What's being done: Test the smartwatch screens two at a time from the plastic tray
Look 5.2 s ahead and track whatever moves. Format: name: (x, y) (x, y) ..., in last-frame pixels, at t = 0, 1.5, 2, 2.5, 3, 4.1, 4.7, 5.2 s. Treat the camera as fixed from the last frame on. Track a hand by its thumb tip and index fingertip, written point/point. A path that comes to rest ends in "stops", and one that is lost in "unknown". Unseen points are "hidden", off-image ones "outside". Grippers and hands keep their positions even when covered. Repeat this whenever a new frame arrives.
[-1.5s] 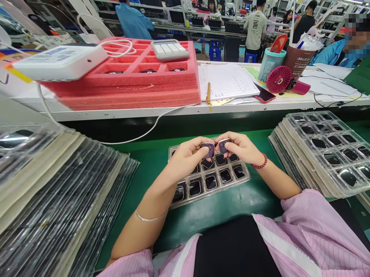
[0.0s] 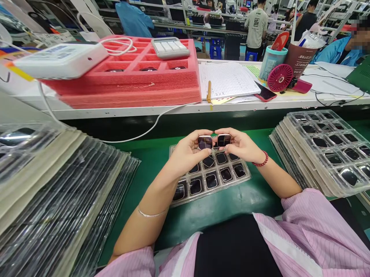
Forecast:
square smartwatch with pink case: (224, 140) (227, 141) (227, 141) (230, 143) (232, 140) (228, 147) (228, 143) (226, 143)
left hand: (214, 150)/(212, 134) (213, 148)/(211, 137) (214, 148)/(212, 137) (214, 142)/(214, 141) (212, 143)/(213, 134) (213, 146)/(213, 143) (213, 151)/(212, 139) (213, 153)/(214, 137)
right hand: (224, 149)/(214, 134) (225, 147)/(216, 135) (225, 147)/(217, 135) (226, 140)/(219, 140) (225, 144)/(224, 142) (225, 147)/(219, 146) (229, 152)/(217, 139) (228, 153)/(218, 142)

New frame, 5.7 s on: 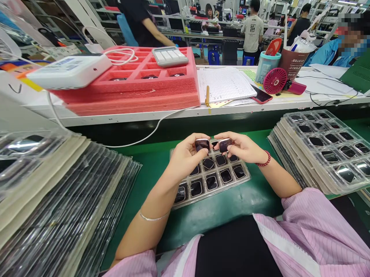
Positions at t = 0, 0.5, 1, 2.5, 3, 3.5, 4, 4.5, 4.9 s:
square smartwatch with pink case: (202, 145) (205, 144) (196, 132) (209, 145) (209, 145) (208, 146) (208, 147) (208, 145) (209, 164)
square smartwatch with pink case: (225, 145) (224, 143) (230, 127) (228, 141) (228, 140) (226, 142) stops
left hand: (210, 150)/(210, 140) (210, 152)/(211, 135) (193, 128)/(207, 129) (213, 150)/(214, 136) (214, 150)/(215, 137) (214, 149)/(215, 139) (215, 150)/(215, 141) (212, 153)/(214, 138) (202, 173)/(221, 152)
right hand: (227, 153)/(214, 140) (227, 151)/(214, 138) (232, 124)/(218, 129) (225, 147)/(219, 137) (226, 147)/(219, 137) (226, 146)/(217, 138) (225, 146)/(217, 141) (228, 150)/(220, 141) (230, 144)/(221, 134)

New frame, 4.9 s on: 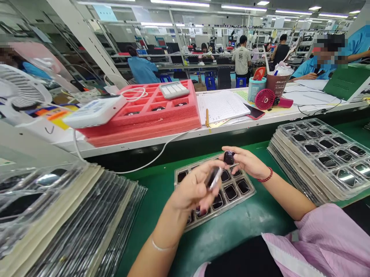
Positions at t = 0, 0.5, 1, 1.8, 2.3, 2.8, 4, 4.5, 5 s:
square smartwatch with pink case: (214, 178) (223, 250) (212, 181) (213, 194) (212, 193) (211, 192) hidden hidden (223, 187)
square smartwatch with pink case: (229, 158) (248, 177) (279, 237) (228, 185) (231, 182) (234, 179) (237, 172) (234, 183) (232, 182)
left hand: (208, 188)/(224, 167) outside/(239, 233) (212, 196)/(211, 170) (219, 192)/(219, 181) unknown
right hand: (231, 158)/(222, 150) (258, 176)/(241, 167) unknown

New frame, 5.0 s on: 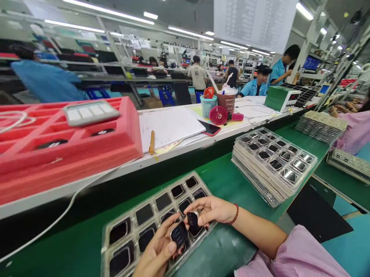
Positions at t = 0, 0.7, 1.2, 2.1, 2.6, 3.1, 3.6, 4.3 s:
square smartwatch with pink case: (179, 235) (165, 226) (144, 222) (144, 220) stops
square smartwatch with pink case: (193, 220) (179, 217) (168, 201) hidden hidden (161, 207) stops
square smartwatch with pink case: (177, 191) (177, 191) (177, 191) (177, 191) (179, 191) (178, 223) (177, 233) (178, 236)
square smartwatch with pink case: (191, 182) (191, 182) hidden hidden (192, 181) (200, 206) (195, 220) (196, 221)
left hand: (176, 238)/(177, 215) (171, 229)/(169, 212) (149, 217)/(151, 212) (168, 205)/(170, 196) (174, 193)/(175, 190) (182, 217)/(186, 206) (174, 235)/(182, 215) (183, 233)/(187, 222)
right hand: (196, 229)/(183, 215) (185, 218)/(176, 203) (172, 195)/(168, 196) (187, 180)/(179, 185) (193, 178)/(194, 178) (197, 206)/(194, 201) (200, 220)/(191, 210) (198, 222)/(190, 214)

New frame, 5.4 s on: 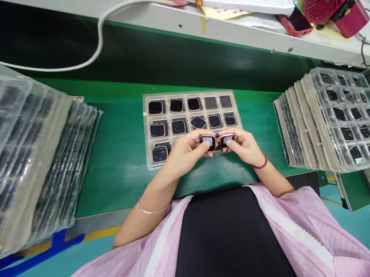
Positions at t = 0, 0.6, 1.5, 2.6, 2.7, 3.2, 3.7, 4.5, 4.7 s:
left hand: (216, 143)/(216, 137) (217, 143)/(217, 138) (211, 146)/(215, 131) (215, 146)/(216, 133) (215, 145)/(216, 132) (215, 142)/(217, 138) (215, 141)/(217, 139) (217, 146)/(215, 132) (216, 147)/(213, 128)

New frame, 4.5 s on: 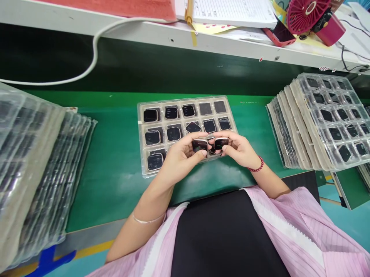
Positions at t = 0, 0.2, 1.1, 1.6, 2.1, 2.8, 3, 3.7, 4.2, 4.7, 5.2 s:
left hand: (211, 150)/(209, 137) (210, 151)/(207, 132) (209, 151)/(208, 139) (208, 153)/(207, 136) (205, 153)/(206, 136) (206, 156)/(202, 128) (204, 160)/(203, 133) (204, 151)/(204, 136) (206, 154)/(203, 128) (209, 152)/(204, 132) (210, 152)/(206, 134)
right hand: (220, 147)/(212, 135) (219, 149)/(212, 136) (220, 147)/(211, 137) (221, 147)/(212, 136) (222, 149)/(214, 132) (221, 149)/(217, 124) (224, 158)/(218, 131) (222, 150)/(213, 135) (222, 152)/(215, 136) (217, 154)/(210, 138) (217, 153)/(211, 138)

